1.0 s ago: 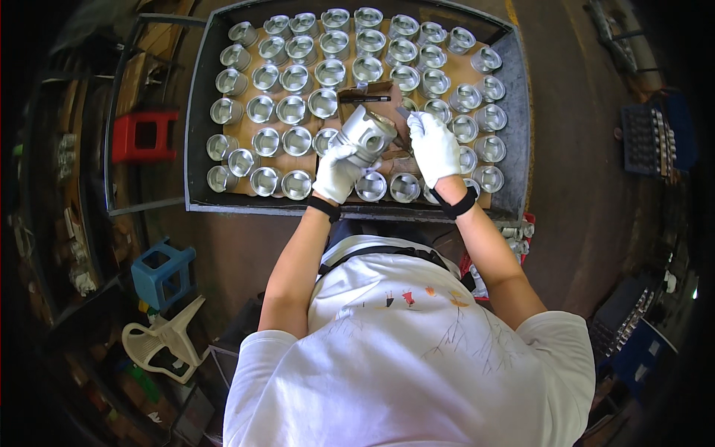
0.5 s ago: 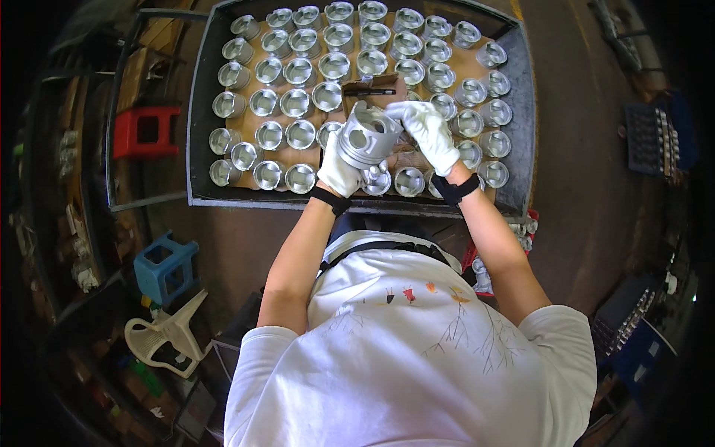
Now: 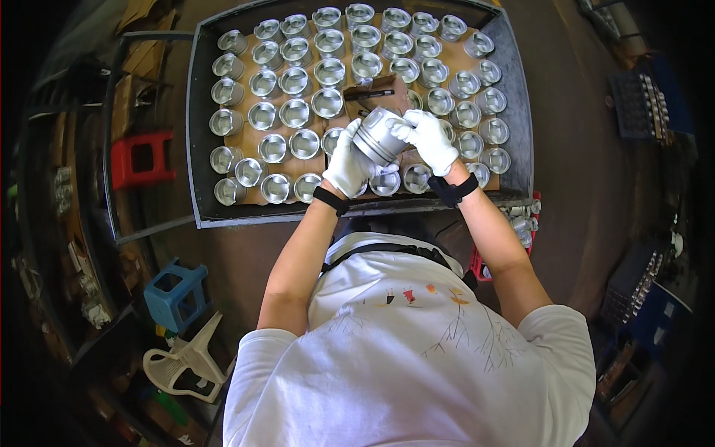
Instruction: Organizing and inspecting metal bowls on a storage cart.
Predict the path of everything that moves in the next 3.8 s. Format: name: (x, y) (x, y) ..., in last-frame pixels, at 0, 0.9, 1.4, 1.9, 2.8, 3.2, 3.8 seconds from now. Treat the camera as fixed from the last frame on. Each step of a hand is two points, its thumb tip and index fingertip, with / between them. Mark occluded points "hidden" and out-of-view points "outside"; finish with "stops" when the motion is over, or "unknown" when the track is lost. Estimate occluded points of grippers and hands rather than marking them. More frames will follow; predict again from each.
silver aluminum piston: (381, 135) (363, 136) (331, 147) (327, 144) (332, 144) (334, 139) (342, 128)
flat metal scraper blade: hidden (387, 120) (396, 113) (381, 114) hidden hidden (373, 109)
left hand: (355, 121)/(383, 122) (365, 160)/(360, 135) (332, 164)/(328, 148) (331, 162)/(319, 148) (336, 162)/(320, 147) (337, 158)/(323, 141) (346, 147)/(330, 132)
right hand: (394, 132)/(402, 131) (388, 142)/(389, 140) (399, 130)/(403, 132) (392, 130)/(396, 128) (385, 114)/(384, 114) (389, 112)/(388, 115) (397, 98)/(394, 106)

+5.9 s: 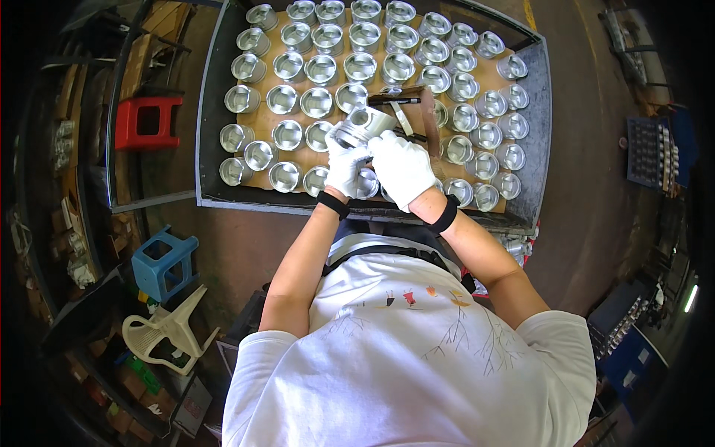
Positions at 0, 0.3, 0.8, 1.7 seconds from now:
right hand: (379, 156)/(379, 153) (378, 157)/(381, 152) (383, 156)/(381, 152) (398, 147)/(400, 144)

